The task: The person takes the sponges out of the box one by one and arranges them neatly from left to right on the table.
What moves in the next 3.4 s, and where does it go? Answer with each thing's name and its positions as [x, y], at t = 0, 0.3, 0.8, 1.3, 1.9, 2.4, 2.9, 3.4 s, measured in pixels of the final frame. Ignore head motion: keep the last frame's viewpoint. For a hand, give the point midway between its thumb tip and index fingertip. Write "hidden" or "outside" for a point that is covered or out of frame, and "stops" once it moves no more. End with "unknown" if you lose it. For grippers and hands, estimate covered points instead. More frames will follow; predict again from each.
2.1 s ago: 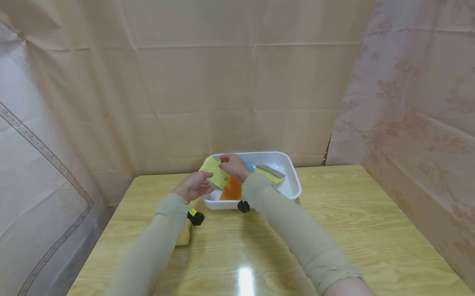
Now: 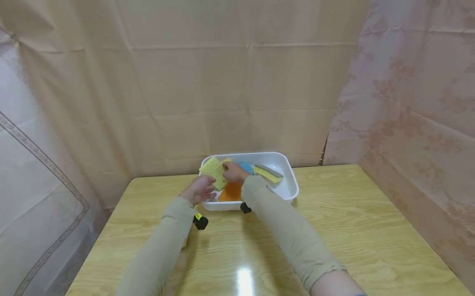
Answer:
flat pale yellow-green sponge: [213, 172] [214, 171] [215, 164] [220, 161] [221, 163] [222, 167] stops
left hand: [216, 180] [216, 179] [214, 172] [213, 167] [213, 167] [212, 170] stops
right hand: [224, 169] [224, 170] [226, 163] [231, 159] [231, 161] [231, 165] stops

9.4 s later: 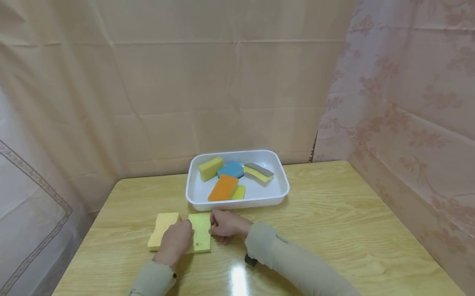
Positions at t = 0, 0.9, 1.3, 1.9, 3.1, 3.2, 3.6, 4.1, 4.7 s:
left hand: [191, 233] [189, 231] [194, 223] [209, 195] [214, 183] [214, 182] [212, 184] [215, 183] [218, 184]
right hand: [211, 229] [212, 228] [212, 218] [228, 182] [236, 174] [236, 174] [234, 176] [234, 180] [234, 182]

